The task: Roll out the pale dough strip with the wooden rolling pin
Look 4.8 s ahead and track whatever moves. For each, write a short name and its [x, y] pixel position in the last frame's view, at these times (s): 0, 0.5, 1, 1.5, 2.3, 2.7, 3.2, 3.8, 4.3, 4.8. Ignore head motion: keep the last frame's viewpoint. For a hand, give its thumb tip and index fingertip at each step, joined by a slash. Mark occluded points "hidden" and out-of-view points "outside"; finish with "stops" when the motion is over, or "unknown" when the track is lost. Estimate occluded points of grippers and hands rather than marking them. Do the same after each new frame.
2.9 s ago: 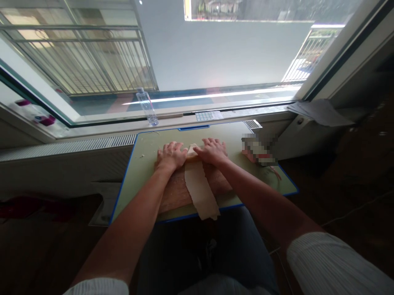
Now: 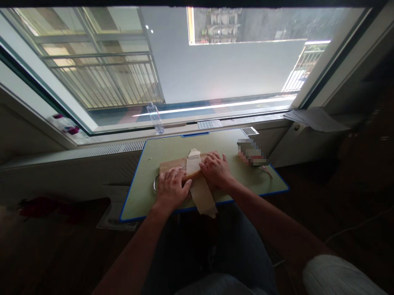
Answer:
left hand: [189, 179]/[188, 173] [188, 173]/[186, 165] [184, 167]/[184, 160] [186, 161]/[185, 155] [186, 169]/[185, 162] [186, 166]/[185, 160] [186, 161]/[185, 156] [186, 162]/[186, 158] [187, 162]/[186, 159] [186, 156]/[184, 153]
right hand: [201, 163]/[203, 162] [203, 167]/[202, 157] [198, 163]/[200, 154] [195, 156]/[199, 151] [199, 164]/[203, 158] [198, 163]/[202, 156] [196, 159]/[201, 154] [196, 161]/[201, 155] [196, 161]/[201, 156] [197, 154]/[201, 154]

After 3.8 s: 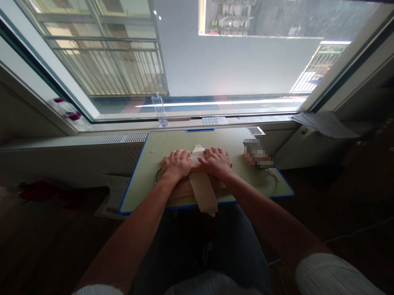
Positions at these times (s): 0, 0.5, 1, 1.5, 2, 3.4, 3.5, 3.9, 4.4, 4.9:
wooden rolling pin: [196, 169] [196, 168] [195, 164] [195, 163] [196, 166] [197, 157] [197, 158] [199, 166] [199, 163] [196, 157]
left hand: [190, 157]/[189, 153] [190, 157]/[189, 154] [189, 151]/[187, 147] [188, 150]/[187, 148] [189, 155]/[189, 153] [191, 144]/[189, 142] [191, 146]/[190, 144] [193, 159]/[192, 154] [192, 155]/[191, 152] [191, 144]/[189, 141]
right hand: [200, 157]/[205, 152] [200, 157]/[205, 152] [201, 150]/[205, 151] [200, 149]/[206, 148] [202, 154]/[208, 151] [200, 142]/[207, 139] [201, 143]/[207, 141] [205, 158]/[209, 152] [204, 155]/[208, 149] [200, 142]/[207, 138]

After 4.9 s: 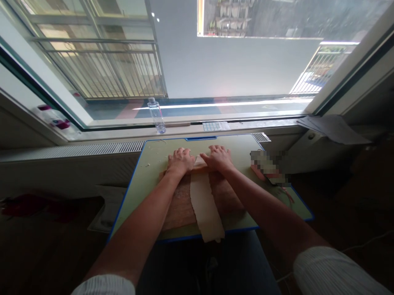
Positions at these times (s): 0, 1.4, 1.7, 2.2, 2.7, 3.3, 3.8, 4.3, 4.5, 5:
wooden rolling pin: [198, 170] [200, 175] [199, 171] [200, 177] [200, 178] [199, 170] [202, 180] [201, 176] [200, 172] [199, 167]
left hand: [192, 156]/[190, 152] [192, 165]/[189, 158] [192, 157]/[190, 152] [192, 167]/[192, 163] [195, 169]/[193, 162] [195, 157]/[192, 152] [197, 178]/[195, 168] [196, 170]/[193, 163] [195, 163]/[193, 158] [196, 154]/[193, 149]
right hand: [202, 154]/[209, 149] [207, 163]/[211, 158] [202, 155]/[209, 150] [207, 165]/[211, 160] [207, 165]/[210, 162] [204, 154]/[208, 150] [208, 173]/[212, 165] [206, 168]/[209, 160] [206, 161]/[209, 155] [202, 153]/[206, 148]

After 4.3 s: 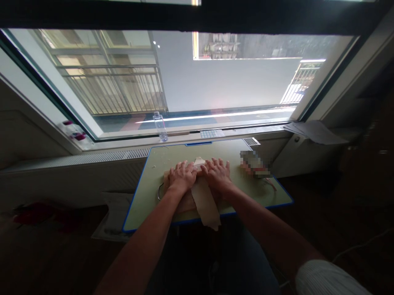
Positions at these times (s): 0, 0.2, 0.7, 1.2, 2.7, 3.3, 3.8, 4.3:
left hand: [195, 169]/[193, 164] [194, 163]/[192, 160] [194, 157]/[192, 153] [194, 166]/[193, 162] [190, 154]/[189, 156] [195, 177]/[193, 171] [194, 172]/[190, 168] [193, 159]/[190, 158]
right hand: [203, 167]/[206, 161] [203, 161]/[206, 157] [200, 155]/[204, 151] [205, 164]/[207, 161] [202, 156]/[208, 154] [206, 171]/[211, 167] [206, 172]/[211, 166] [200, 157]/[207, 155]

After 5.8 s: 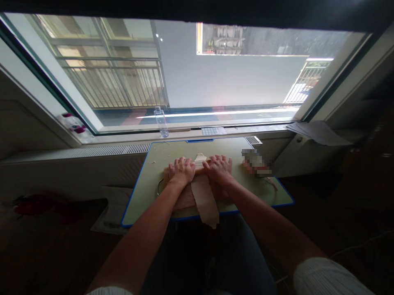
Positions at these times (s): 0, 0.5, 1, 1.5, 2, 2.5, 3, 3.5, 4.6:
wooden rolling pin: [199, 171] [197, 164] [197, 166] [199, 176] [197, 182] [195, 175] [193, 172] [199, 173] [198, 164]
left hand: [192, 163]/[191, 162] [190, 151]/[189, 152] [191, 154]/[190, 155] [194, 181]/[194, 177] [189, 178]/[186, 171] [188, 166]/[184, 161] [187, 160]/[184, 157] [194, 178]/[194, 174] [191, 152]/[190, 152]
right hand: [205, 162]/[210, 159] [198, 151]/[206, 148] [200, 152]/[207, 149] [207, 171]/[210, 167] [202, 171]/[206, 163] [198, 160]/[203, 154] [195, 153]/[202, 151] [207, 167]/[209, 163] [201, 150]/[209, 147]

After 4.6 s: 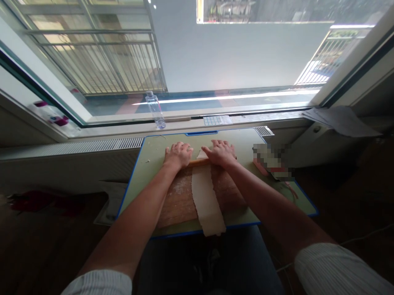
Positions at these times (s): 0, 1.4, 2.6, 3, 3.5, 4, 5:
wooden rolling pin: [199, 162] [200, 162] [204, 180] [202, 170] [201, 162] [204, 171] [196, 183]
left hand: [191, 149]/[189, 147] [194, 149]/[191, 145] [197, 177]/[194, 167] [197, 157]/[194, 151] [196, 144]/[193, 142] [200, 162]/[196, 156] [188, 173]/[184, 164]
right hand: [203, 146]/[212, 141] [204, 148]/[212, 142] [214, 176]/[217, 169] [208, 157]/[214, 149] [205, 142]/[212, 141] [211, 161]/[216, 153] [199, 165]/[204, 153]

